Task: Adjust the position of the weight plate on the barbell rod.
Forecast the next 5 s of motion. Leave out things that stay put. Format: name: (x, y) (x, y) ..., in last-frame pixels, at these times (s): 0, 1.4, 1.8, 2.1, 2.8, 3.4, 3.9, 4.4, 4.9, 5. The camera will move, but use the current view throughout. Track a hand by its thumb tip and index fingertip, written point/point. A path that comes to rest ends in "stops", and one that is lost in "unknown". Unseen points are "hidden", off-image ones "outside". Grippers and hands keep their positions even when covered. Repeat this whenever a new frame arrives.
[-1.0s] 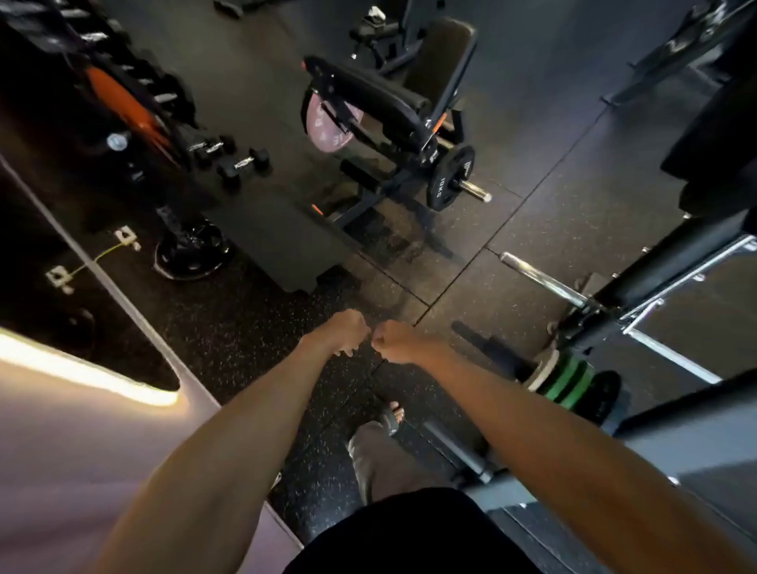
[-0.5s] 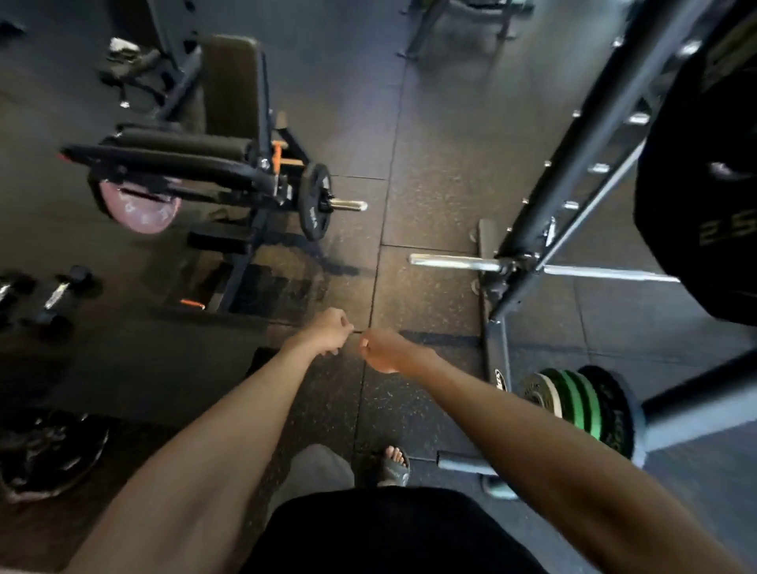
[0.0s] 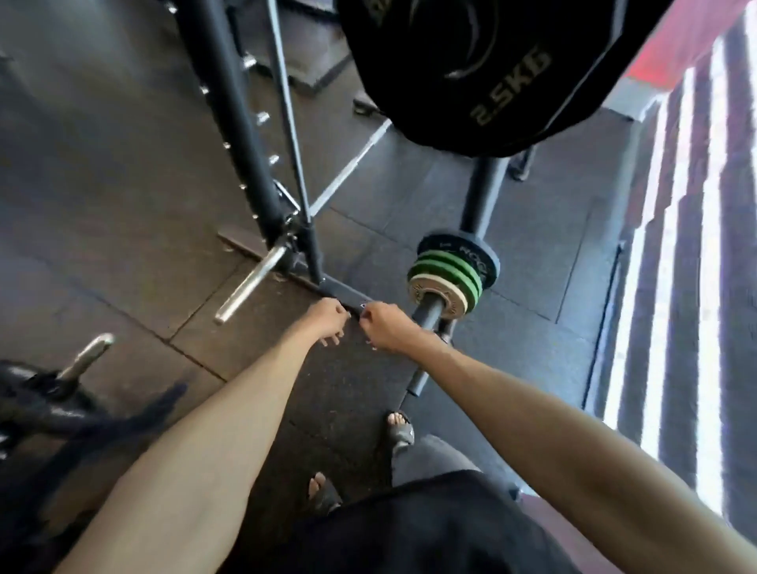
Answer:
stack of black 2.5 kg weight plates: (473, 41) (473, 41) (473, 41) (473, 41) (473, 41) outside outside outside outside outside
left hand: (349, 312)/(351, 321) (437, 264)/(428, 264) (417, 235)/(420, 241) (366, 182)/(374, 188) outside outside outside outside outside outside
right hand: (370, 319)/(372, 324) (464, 271)/(456, 294) (444, 258)/(449, 269) (368, 218)/(379, 226) outside outside outside outside outside outside

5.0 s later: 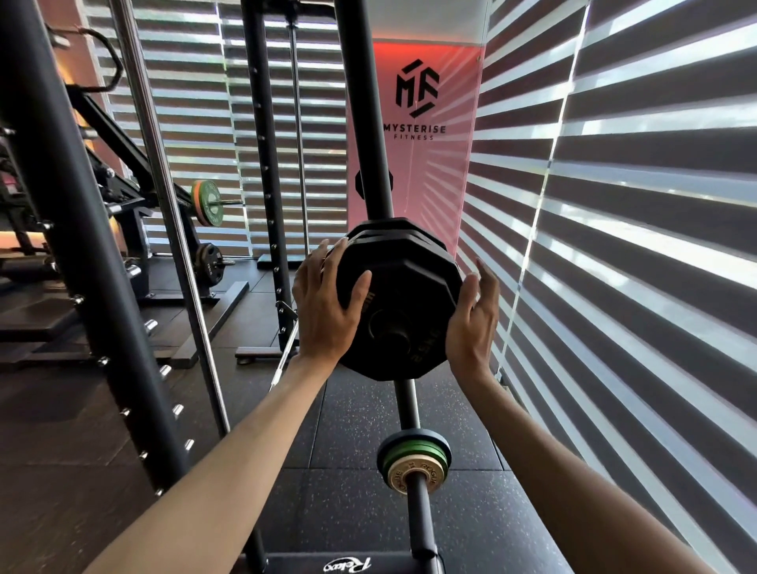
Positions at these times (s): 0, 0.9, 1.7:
left hand: (365, 269)/(344, 241) (358, 263)/(342, 240) (355, 239)/(350, 232)
right hand: (471, 276)/(467, 265) (464, 275)/(456, 260) (445, 242)/(436, 245)

